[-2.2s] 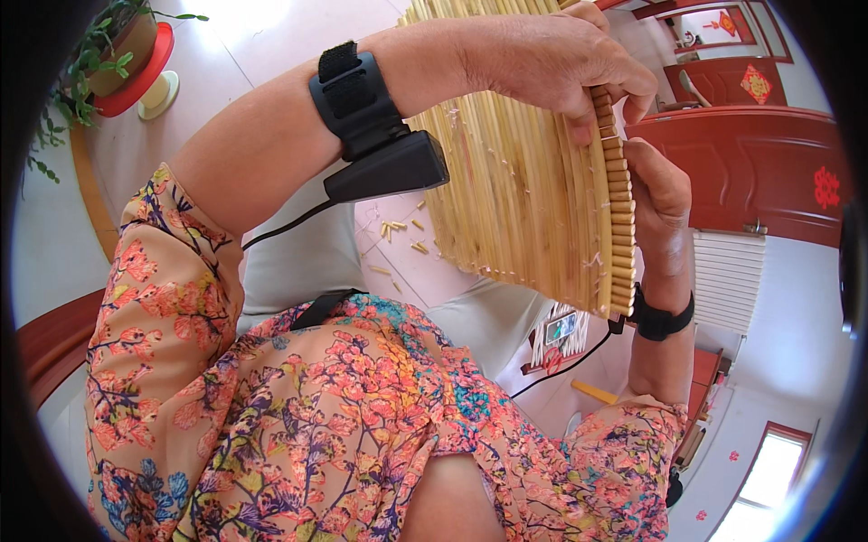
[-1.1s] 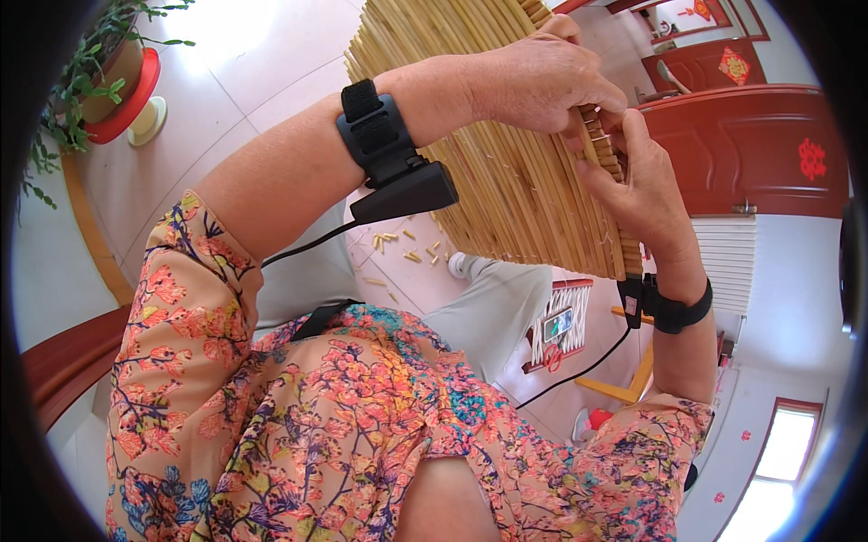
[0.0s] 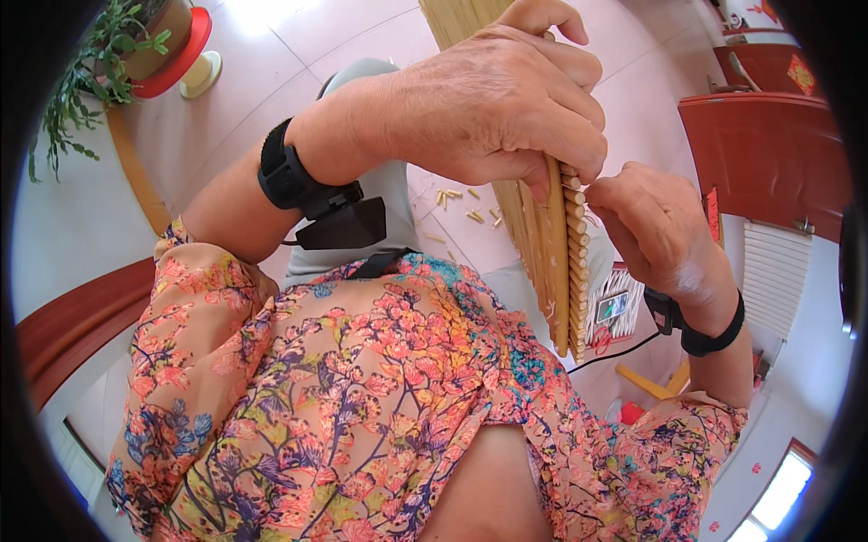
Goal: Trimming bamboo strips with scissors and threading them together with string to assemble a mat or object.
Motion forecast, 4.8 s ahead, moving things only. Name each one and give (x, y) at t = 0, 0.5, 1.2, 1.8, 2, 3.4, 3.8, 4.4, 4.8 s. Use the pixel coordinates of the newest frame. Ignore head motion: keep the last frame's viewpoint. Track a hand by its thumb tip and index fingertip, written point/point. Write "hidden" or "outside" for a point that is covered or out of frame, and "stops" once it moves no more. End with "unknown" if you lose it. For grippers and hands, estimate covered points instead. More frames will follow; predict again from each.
bamboo stick mat: (532, 203) (524, 202) (528, 221) (541, 166) (540, 129) (361, 86) (306, 136) (337, 173) (369, 175)
red folding stool with white woven seat: (548, 87) (548, 87) (548, 87) (548, 87) (548, 87) (548, 87) (530, 104) (542, 109) (536, 110)
needle with pale pink string: (583, 188) (567, 203) (544, 224) hidden hidden (362, 16) (293, 45) (314, 111) (351, 124)
left hand: (570, 170)/(575, 166) (570, 167)/(570, 169) (528, 209)/(531, 187) (518, 212)/(514, 192) (516, 203)/(505, 184) outside outside (232, 82)/(249, 39) (301, 86)/(290, 68)
right hand: (611, 207)/(594, 188) (590, 219)/(579, 202) (559, 254)/(565, 257) (513, 288)/(537, 227) (509, 273)/(535, 221) (507, 168)/(520, 162) (484, 134)/(485, 142) (506, 163)/(502, 166) (498, 160)/(495, 163)

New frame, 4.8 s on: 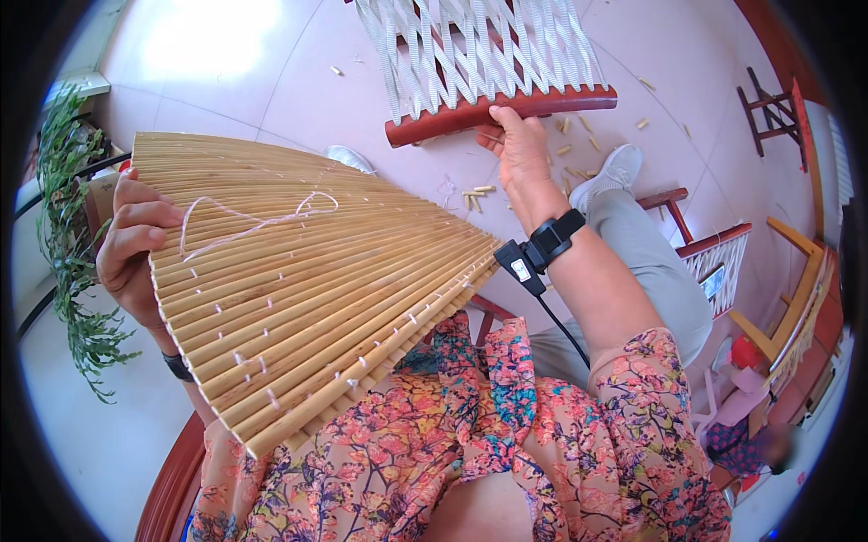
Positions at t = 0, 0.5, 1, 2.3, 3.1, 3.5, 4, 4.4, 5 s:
bamboo stick mat: (298, 257) (309, 240) (300, 263) (298, 261) outside (592, 58) (612, 98) (621, 160) (518, 181)
red folding stool with white woven seat: (481, 54) (484, 37) (497, 67) (498, 64) (579, 196) stops
needle with pale pink string: (255, 221) (270, 218) (263, 233) (241, 211) (551, 92) (691, 86) (704, 169) (705, 149) (614, 210)
left hand: (189, 233)/(167, 234) (202, 232)/(193, 226) (198, 242)/(190, 234) (112, 221)/(92, 209) unknown
right hand: (497, 103)/(498, 104) (505, 100)/(501, 102) (537, 117)/(527, 115) (493, 125)/(502, 120) (687, 169)/(683, 155) (713, 195)/(705, 155) (703, 168)/(672, 159) (674, 212)/(647, 206) (583, 270)/(578, 272)

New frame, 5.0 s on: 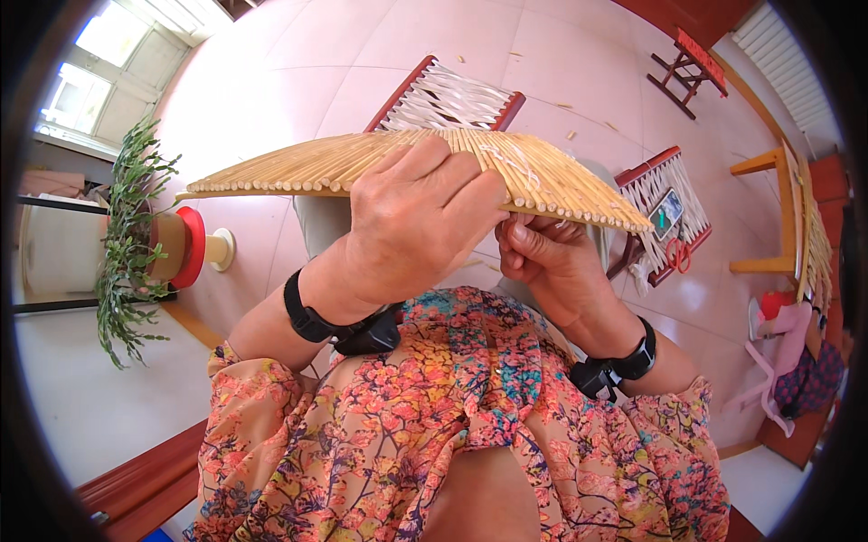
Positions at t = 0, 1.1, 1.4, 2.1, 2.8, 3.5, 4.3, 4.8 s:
bamboo stick mat: (427, 163) (417, 89) (441, 79) (403, 78) (432, 158) (441, 168) (446, 175) (438, 173)
needle with pale pink string: (513, 165) (551, 92) (534, 89) (599, 148) (586, 258) (602, 283) stops
left hand: (486, 198)/(483, 183) (537, 70)/(531, 52) (519, 33)/(509, 5) (513, 72)/(500, 54) (497, 212)/(494, 199) (468, 229)/(481, 200) (468, 240)/(490, 213) (464, 236)/(472, 217)
right hand: (516, 220)/(516, 226) (561, 87)/(564, 100) (559, 124)/(566, 130) (684, 287)/(692, 287) (760, 320)/(742, 304) (707, 297)/(701, 298) (695, 295)/(691, 299) (695, 290)/(690, 295)

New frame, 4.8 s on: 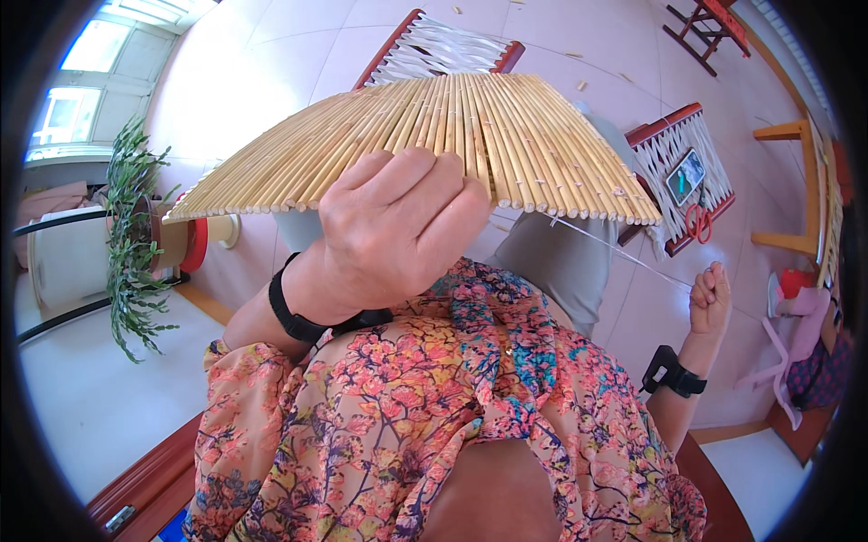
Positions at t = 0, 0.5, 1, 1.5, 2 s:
bamboo stick mat: (427, 138) (426, 135) (402, 19) outside outside
needle with pale pink string: (620, 252) (617, 245) (562, 79) (508, 6) outside
left hand: (462, 205)/(467, 185) (460, 193)/(475, 172) outside outside outside
right hand: (719, 261)/(714, 267) (716, 251)/(712, 253) (705, 129)/(704, 119) outside outside

